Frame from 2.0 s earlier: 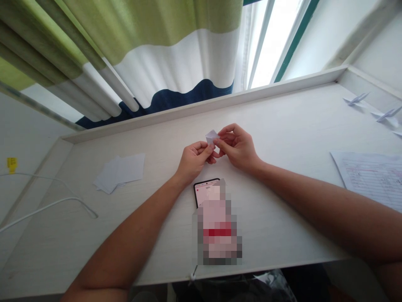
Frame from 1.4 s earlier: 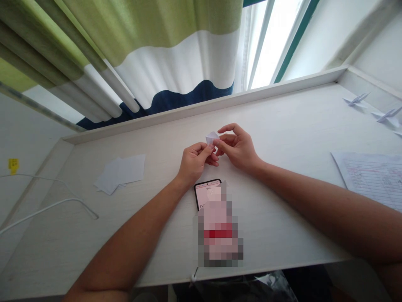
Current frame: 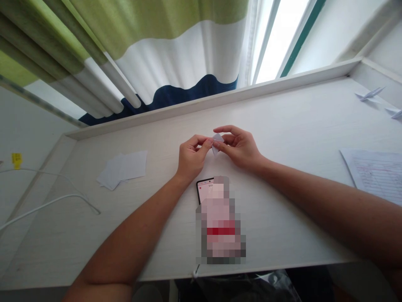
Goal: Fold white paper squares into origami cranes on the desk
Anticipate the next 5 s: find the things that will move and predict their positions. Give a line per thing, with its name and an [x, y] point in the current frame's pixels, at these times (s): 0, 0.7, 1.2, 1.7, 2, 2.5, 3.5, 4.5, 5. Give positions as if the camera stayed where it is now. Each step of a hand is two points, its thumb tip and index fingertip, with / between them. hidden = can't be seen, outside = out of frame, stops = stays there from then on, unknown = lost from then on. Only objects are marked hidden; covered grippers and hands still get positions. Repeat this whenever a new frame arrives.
left hand: [215, 138]/[213, 144] [220, 144]/[215, 144] [220, 143]/[216, 143] [217, 143]/[213, 145] [215, 142]/[212, 142] [214, 138]/[213, 144] [221, 141]/[216, 139] [222, 141]/[222, 150] [220, 139]/[218, 150]
right hand: [212, 144]/[214, 133] [214, 144]/[212, 132] [214, 143]/[213, 138] [214, 144]/[211, 140] [214, 145]/[211, 140] [214, 141]/[213, 139] [216, 139]/[219, 143] [216, 137]/[221, 139] [215, 138]/[218, 139]

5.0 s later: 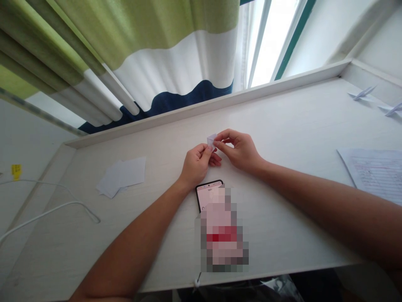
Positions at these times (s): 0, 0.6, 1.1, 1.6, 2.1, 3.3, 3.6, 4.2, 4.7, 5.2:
left hand: [217, 143]/[216, 154] [217, 143]/[217, 154] [216, 143]/[216, 154] [216, 144]/[217, 153] [218, 142]/[217, 152] [222, 147]/[221, 156] [222, 146]/[221, 153] [222, 149]/[220, 158] [220, 146]/[218, 156] [223, 150]/[223, 161]
right hand: [213, 142]/[215, 143] [213, 143]/[216, 143] [211, 144]/[217, 140] [211, 143]/[214, 142] [214, 142]/[216, 143] [212, 144]/[219, 148] [223, 127]/[220, 143] [213, 142]/[220, 153] [212, 143]/[216, 151] [215, 146]/[219, 153]

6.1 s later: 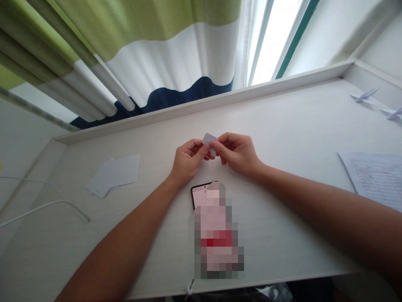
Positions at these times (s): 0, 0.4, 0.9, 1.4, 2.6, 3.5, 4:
right hand: [210, 143]/[216, 151] [209, 143]/[216, 152] [209, 143]/[215, 143] [208, 150]/[210, 146] [206, 147]/[214, 146] [209, 145]/[219, 142] [208, 145]/[217, 143]

